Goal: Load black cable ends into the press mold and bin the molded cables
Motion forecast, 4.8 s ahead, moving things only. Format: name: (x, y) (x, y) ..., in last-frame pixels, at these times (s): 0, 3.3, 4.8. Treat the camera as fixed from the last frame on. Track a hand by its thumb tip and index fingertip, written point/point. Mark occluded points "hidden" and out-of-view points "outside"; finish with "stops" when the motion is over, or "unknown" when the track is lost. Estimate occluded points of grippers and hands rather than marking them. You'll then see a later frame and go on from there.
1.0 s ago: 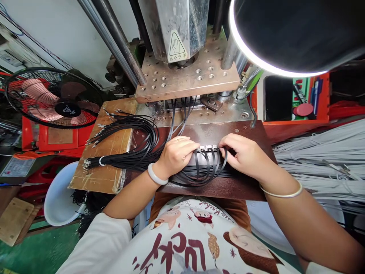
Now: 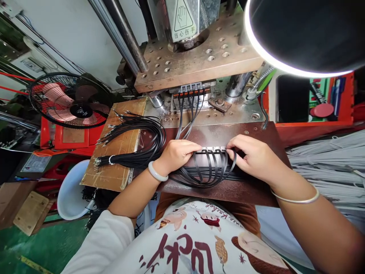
slotted metal fixture bar: (213, 150) (192, 105) (187, 105)
small bunch of black cables: (209, 172) (186, 126) (193, 124)
left hand: (193, 148)/(202, 151) (175, 96)/(181, 88) (156, 206)/(154, 212)
right hand: (230, 150)/(229, 152) (211, 91)/(200, 89) (202, 100)/(199, 96)

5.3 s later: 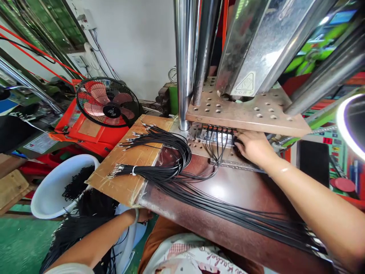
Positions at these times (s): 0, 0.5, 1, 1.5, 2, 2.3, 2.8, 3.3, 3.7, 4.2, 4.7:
slotted metal fixture bar: (241, 167) (241, 167) (241, 167) (241, 167) (236, 166) (251, 176) (251, 176) (242, 183) (235, 188) (235, 189) (233, 193)
small bunch of black cables: (240, 216) (240, 216) (240, 216) (240, 216) (248, 222) (253, 209) (261, 203) (243, 202) (225, 177) (238, 219) (238, 218)

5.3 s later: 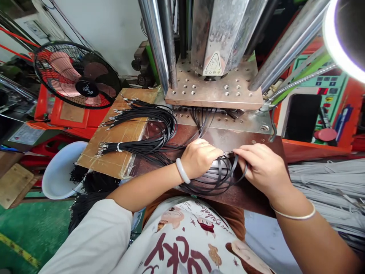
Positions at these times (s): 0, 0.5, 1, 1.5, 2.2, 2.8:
slotted metal fixture bar: (227, 155) (220, 155) (217, 155) (222, 153) stops
small bunch of black cables: (222, 177) (220, 177) (215, 177) (216, 179) (218, 178) (222, 176)
left hand: (219, 155)/(219, 158) (213, 151)/(207, 153) (209, 147)/(212, 150) (214, 159)/(210, 161) (134, 104)/(136, 101) (136, 106)/(140, 107)
right hand: (237, 156)/(230, 155) (236, 154)/(232, 155) (238, 155)/(233, 156) (245, 153)/(238, 155) (278, 172)/(278, 175) (252, 153)/(246, 153)

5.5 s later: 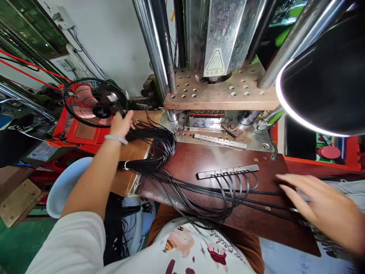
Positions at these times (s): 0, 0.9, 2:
slotted metal fixture bar: (228, 171) (206, 123) (206, 117)
small bunch of black cables: (224, 199) (201, 144) (200, 144)

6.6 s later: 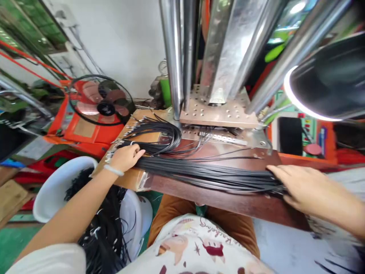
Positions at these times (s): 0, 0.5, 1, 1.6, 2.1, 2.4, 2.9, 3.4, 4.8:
slotted metal fixture bar: (225, 139) (222, 139) (248, 138) stops
large tied bundle of black cables: (202, 174) (204, 166) (208, 160) (184, 156) stops
small bunch of black cables: hidden hidden hidden hidden (236, 157) (253, 155) (250, 149) (248, 147) (219, 144)
left hand: (145, 151)/(140, 152) (234, 191)/(226, 159) (236, 187)/(228, 157) (212, 154)/(212, 153) (218, 165)/(214, 159) (242, 162)/(235, 160) (240, 156)/(233, 155) (243, 154)/(237, 155) (232, 138)/(229, 138)

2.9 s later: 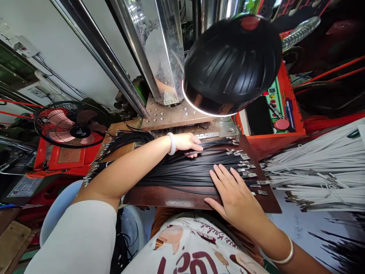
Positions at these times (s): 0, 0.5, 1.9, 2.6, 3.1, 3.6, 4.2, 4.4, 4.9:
slotted metal fixture bar: (202, 135) (202, 135) (202, 135) (195, 155) (197, 157) (200, 156) (200, 157) (199, 157) (195, 156)
small bunch of black cables: (212, 144) (209, 143) (184, 145) (197, 169) (199, 173) (199, 173) (201, 171) (201, 172) (199, 174)
left hand: (205, 152)/(198, 153) (206, 150)/(201, 152) (192, 137)/(192, 137) (191, 151)/(198, 153) (194, 154)/(199, 157) (189, 155)/(192, 156) (188, 154)/(194, 156) (190, 156)/(194, 158) (183, 151)/(186, 151)
right hand: (206, 196)/(209, 172) (221, 155)/(217, 140) (192, 150)/(193, 150) (203, 156)/(199, 158) (203, 156)/(199, 160) (212, 152)/(205, 149) (210, 154)/(209, 154) (210, 155)/(207, 158) (212, 157)/(204, 159)

